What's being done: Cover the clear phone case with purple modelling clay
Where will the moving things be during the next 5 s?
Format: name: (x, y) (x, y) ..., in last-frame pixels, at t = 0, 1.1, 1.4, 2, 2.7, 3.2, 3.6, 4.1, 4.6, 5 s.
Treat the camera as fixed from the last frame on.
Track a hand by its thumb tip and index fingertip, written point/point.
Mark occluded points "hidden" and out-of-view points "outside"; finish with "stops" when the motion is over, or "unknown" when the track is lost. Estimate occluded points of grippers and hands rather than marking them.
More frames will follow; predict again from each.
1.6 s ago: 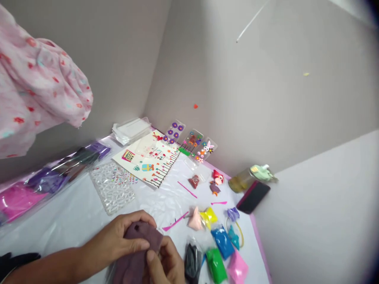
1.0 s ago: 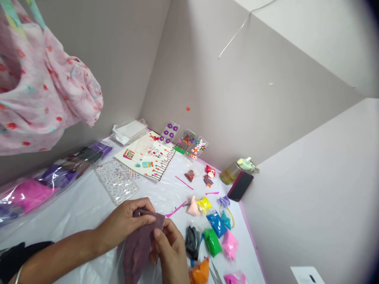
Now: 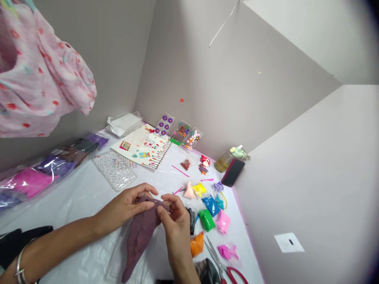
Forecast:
purple modelling clay: (140, 233) (142, 242) (141, 242) (138, 236) stops
clear phone case: (134, 244) (135, 254) (135, 255) (132, 248) stops
left hand: (155, 203)/(157, 197) (156, 205)/(155, 210) (157, 205)/(155, 209) (154, 200)/(147, 203) (154, 200)/(148, 206) (155, 205)/(152, 205) (151, 205)/(149, 209) (151, 202)/(151, 208) (153, 202)/(150, 207) (153, 203)/(151, 205)
right hand: (157, 206)/(161, 199) (153, 209)/(157, 206) (155, 207)/(158, 207) (158, 206)/(158, 206) (156, 207)/(157, 206) (156, 208)/(158, 203) (153, 209)/(155, 206) (154, 209)/(156, 206) (154, 209)/(155, 204) (155, 209)/(157, 202)

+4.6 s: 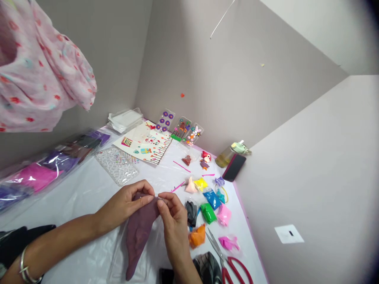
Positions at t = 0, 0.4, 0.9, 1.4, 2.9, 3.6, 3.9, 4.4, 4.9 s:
clear phone case: (134, 241) (136, 240) (139, 244) (139, 244) (140, 237) (141, 234) (139, 235) (139, 235) (138, 238)
left hand: (155, 195)/(153, 201) (156, 196)/(154, 198) (157, 202)/(154, 205) (157, 201)/(154, 205) (138, 216)/(153, 195) (146, 210)/(146, 207) (146, 209)/(146, 208) (148, 207)/(145, 208) (150, 202)/(144, 209)
right hand: (157, 201)/(158, 198) (158, 201)/(159, 195) (158, 202)/(159, 200) (160, 201)/(158, 201) (145, 226)/(145, 210) (147, 223)/(146, 209) (146, 224)/(145, 208) (146, 224)/(144, 209) (143, 227)/(143, 212)

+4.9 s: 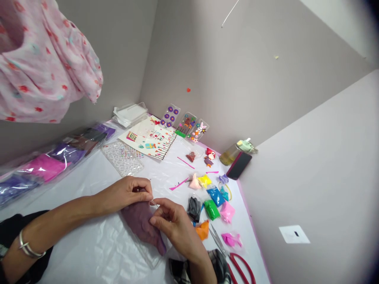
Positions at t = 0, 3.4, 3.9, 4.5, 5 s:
purple modelling clay: (141, 221) hidden hidden (163, 196) (159, 195)
clear phone case: (143, 230) hidden hidden (170, 192) (163, 191)

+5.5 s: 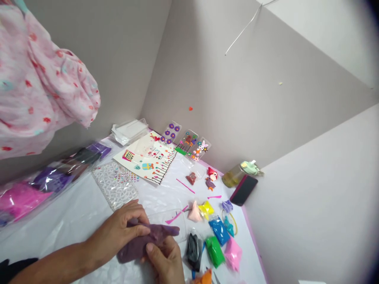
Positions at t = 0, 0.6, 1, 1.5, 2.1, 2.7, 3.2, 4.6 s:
purple modelling clay: (144, 240) (143, 242) (144, 238) (140, 244) (140, 246) (138, 250) stops
clear phone case: (152, 234) (151, 236) (151, 231) (150, 234) (149, 241) stops
left hand: (148, 226)/(143, 234) (147, 234)/(142, 238) (143, 242)/(156, 212) (143, 232)/(154, 218) (146, 248)/(148, 246) (146, 239)/(140, 245) (149, 239)/(148, 236) (153, 224)/(145, 240)
right hand: (149, 245)/(145, 238) (146, 246)/(143, 242) (146, 247)/(142, 239) (142, 250)/(141, 240) (140, 251)/(138, 243) (140, 250)/(140, 250) (142, 249)/(141, 253) (140, 252)/(141, 257)

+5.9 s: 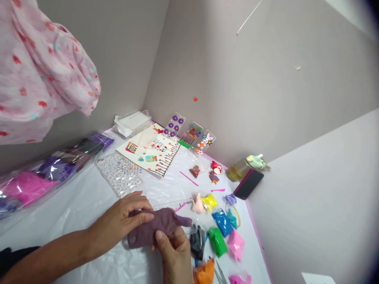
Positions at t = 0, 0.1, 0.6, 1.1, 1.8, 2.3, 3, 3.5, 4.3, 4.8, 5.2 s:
purple modelling clay: (154, 226) (154, 225) (153, 230) (153, 222) (147, 235) (147, 236) (147, 229) (149, 226) (163, 225) (157, 227) (155, 232)
clear phone case: (159, 223) (159, 222) (157, 222) (156, 215) (153, 223) (153, 224) (151, 220) (152, 218) (164, 218) (161, 217) (159, 222)
left hand: (154, 214)/(148, 224) (155, 212)/(149, 223) (156, 220)/(151, 220) (157, 219)/(148, 217) (159, 238)/(150, 241) (158, 239)/(150, 241) (158, 229)/(156, 229) (155, 232)/(157, 228) (159, 229)/(150, 230) (156, 220)/(144, 223) (157, 227)/(148, 227)
right hand: (158, 230)/(156, 227) (158, 231)/(156, 224) (163, 229)/(157, 222) (164, 230)/(159, 229) (162, 233)/(158, 241) (162, 232)/(158, 241) (161, 233)/(155, 242) (165, 229)/(154, 233) (176, 221)/(166, 213) (154, 238)/(153, 223) (159, 234)/(157, 219)

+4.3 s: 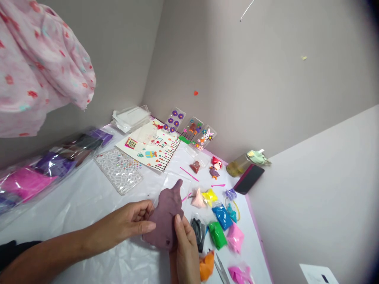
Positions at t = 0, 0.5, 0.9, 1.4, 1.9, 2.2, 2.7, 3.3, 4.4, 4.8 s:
purple modelling clay: (163, 219) (157, 221) (156, 226) (152, 228) (150, 228) (150, 230) (148, 231) (150, 229) (159, 226) (160, 224)
clear phone case: (164, 213) (161, 212) (160, 216) (156, 218) (156, 219) (156, 220) (153, 221) (155, 219) (162, 217) (164, 217)
left hand: (159, 224)/(150, 224) (156, 214)/(144, 218) (157, 221)/(149, 222) (157, 217)/(147, 219) (156, 210)/(150, 219) (154, 207)/(148, 220) (152, 201)/(147, 219) (155, 205)/(148, 218) (156, 218)/(144, 224) (154, 208)/(142, 224)
right hand: (176, 215)/(166, 208) (154, 232)/(154, 218) (159, 228)/(157, 213) (155, 229)/(153, 212) (154, 229)/(153, 213) (154, 230)/(152, 214) (151, 232)/(148, 217) (155, 229)/(152, 215) (161, 225)/(159, 211) (164, 222)/(162, 213)

